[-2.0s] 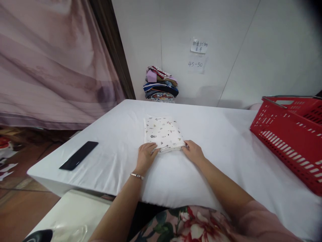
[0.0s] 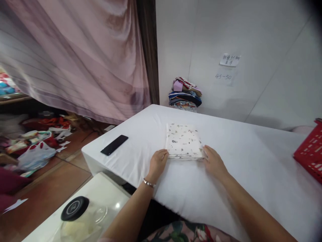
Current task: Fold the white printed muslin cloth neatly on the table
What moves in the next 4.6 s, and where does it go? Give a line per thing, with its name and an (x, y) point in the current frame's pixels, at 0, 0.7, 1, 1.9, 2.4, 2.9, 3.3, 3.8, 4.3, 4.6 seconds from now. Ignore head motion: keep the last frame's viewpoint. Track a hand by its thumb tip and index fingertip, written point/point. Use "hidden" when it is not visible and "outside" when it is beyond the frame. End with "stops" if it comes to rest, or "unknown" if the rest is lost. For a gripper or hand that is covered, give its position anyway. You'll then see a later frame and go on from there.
left hand: (167, 154)/(169, 153) (166, 155)/(166, 157) (166, 156)/(166, 157) (164, 155)/(165, 152) (167, 156)/(167, 155) (168, 156)/(167, 158) stops
right hand: (204, 157)/(201, 149) (180, 154)/(177, 156) (171, 153)/(172, 157) (168, 157)/(168, 155) (172, 152)/(170, 151) (172, 153)/(170, 153) (170, 154)/(169, 154) (172, 151)/(170, 151) (169, 158)/(167, 154) (170, 154)/(168, 152)

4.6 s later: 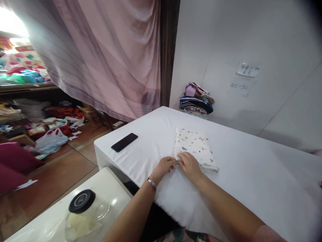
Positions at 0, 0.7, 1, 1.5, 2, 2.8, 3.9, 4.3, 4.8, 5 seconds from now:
white printed muslin cloth: (195, 149) (191, 147) (192, 149) (197, 152) (202, 151) (202, 151) (201, 150) (204, 150) (203, 151) (199, 152)
left hand: (177, 160)/(176, 163) (174, 158)/(173, 155) (175, 156)/(174, 150) (187, 157)/(184, 154) (180, 143)/(178, 144) (177, 137)/(180, 136) (178, 135)/(176, 133) (186, 143)/(188, 139) (187, 143)/(188, 139) (185, 136)/(184, 135)
right hand: (179, 159)/(177, 157) (194, 154)/(192, 149) (199, 149)/(199, 145) (204, 142)/(207, 134) (189, 149)/(188, 141) (187, 157)/(186, 147) (188, 170)/(186, 155) (187, 171)/(185, 155) (196, 160)/(194, 152) (212, 154)/(213, 147)

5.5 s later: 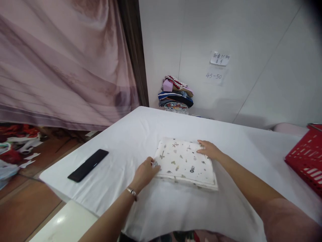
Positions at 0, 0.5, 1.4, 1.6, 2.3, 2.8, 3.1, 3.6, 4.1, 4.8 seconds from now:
white printed muslin cloth: (183, 161) (182, 162) (183, 161) (183, 163) (183, 172) (183, 174) (184, 175) (184, 175) (184, 172) (184, 172)
left hand: (157, 164)/(154, 162) (168, 172)/(167, 161) (154, 175)/(168, 170) (151, 174)/(165, 163) (158, 147)/(159, 144) (163, 148)/(162, 142) (167, 149)/(169, 148) (169, 150)/(168, 150) (168, 145)/(166, 146) (181, 158)/(181, 149)
right hand: (198, 151)/(197, 141) (186, 170)/(185, 159) (213, 184)/(196, 174) (220, 181)/(202, 169) (203, 145)/(200, 140) (202, 148)/(202, 143) (202, 151)/(200, 150) (200, 150)/(198, 150) (197, 145)/(197, 147) (196, 145)/(194, 145)

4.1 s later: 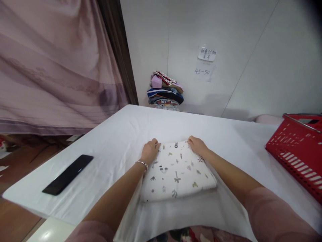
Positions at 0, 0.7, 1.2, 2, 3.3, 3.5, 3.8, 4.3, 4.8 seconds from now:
white printed muslin cloth: (177, 169) (177, 169) (175, 168) (176, 166) (185, 170) (183, 168) stops
left hand: (159, 144)/(158, 145) (174, 155)/(173, 146) (167, 151)/(164, 143) (163, 149)/(159, 142) (168, 171)/(163, 161) stops
right hand: (189, 141)/(188, 143) (188, 141)/(186, 142) (175, 155)/(175, 144) (183, 148)/(184, 140) (212, 153)/(208, 150) (204, 149)/(202, 150) (200, 147)/(200, 148) (199, 145)/(199, 146) (196, 143)/(197, 145)

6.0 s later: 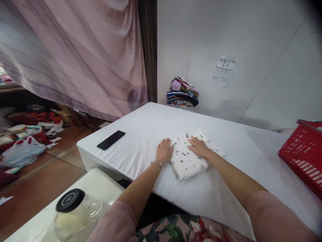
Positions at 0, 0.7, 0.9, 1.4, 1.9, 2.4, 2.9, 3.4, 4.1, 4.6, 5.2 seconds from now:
white printed muslin cloth: (190, 154) (192, 152) (193, 151) (191, 150) (190, 153) (190, 153) (189, 154) (189, 154) (189, 153) (190, 150) (198, 149)
left hand: (172, 146)/(172, 140) (171, 143)/(169, 143) (171, 146)/(168, 146) (174, 142)/(172, 143) (180, 143)/(179, 137) (180, 143)/(178, 137) (179, 143)/(178, 136) (180, 143)/(178, 136) (180, 143)/(178, 136) (180, 143)/(178, 136) (186, 155)/(183, 149)
right hand: (189, 146)/(188, 140) (211, 145)/(216, 138) (208, 139)/(214, 132) (193, 164)/(191, 157) (188, 141)/(190, 134) (199, 132)/(198, 133) (196, 133)/(196, 132) (197, 131)/(197, 132) (188, 136)/(189, 131) (207, 146)/(212, 139) (208, 142)/(205, 136)

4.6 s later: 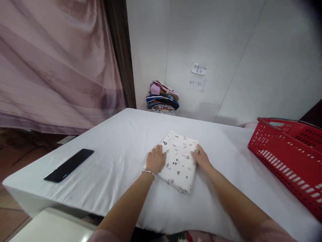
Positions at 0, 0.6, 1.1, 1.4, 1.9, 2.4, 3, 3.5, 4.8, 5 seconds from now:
white printed muslin cloth: (176, 159) (184, 156) stops
left hand: (165, 153)/(162, 146) (173, 166)/(169, 160) (167, 161)/(168, 161) (164, 150)/(166, 151) (162, 145)/(163, 143) (161, 145)/(165, 145) (162, 148)/(165, 148) (169, 176)/(170, 179) (173, 183)/(173, 185) (171, 185)/(173, 187)
right hand: (192, 151)/(196, 144) (192, 147)/(189, 141) (173, 171)/(170, 160) (171, 151)/(168, 146) (164, 145)/(163, 142) (163, 140)/(162, 137) (167, 147)/(164, 143) (179, 186)/(174, 171) (180, 180)/(174, 169) (181, 182)/(173, 171)

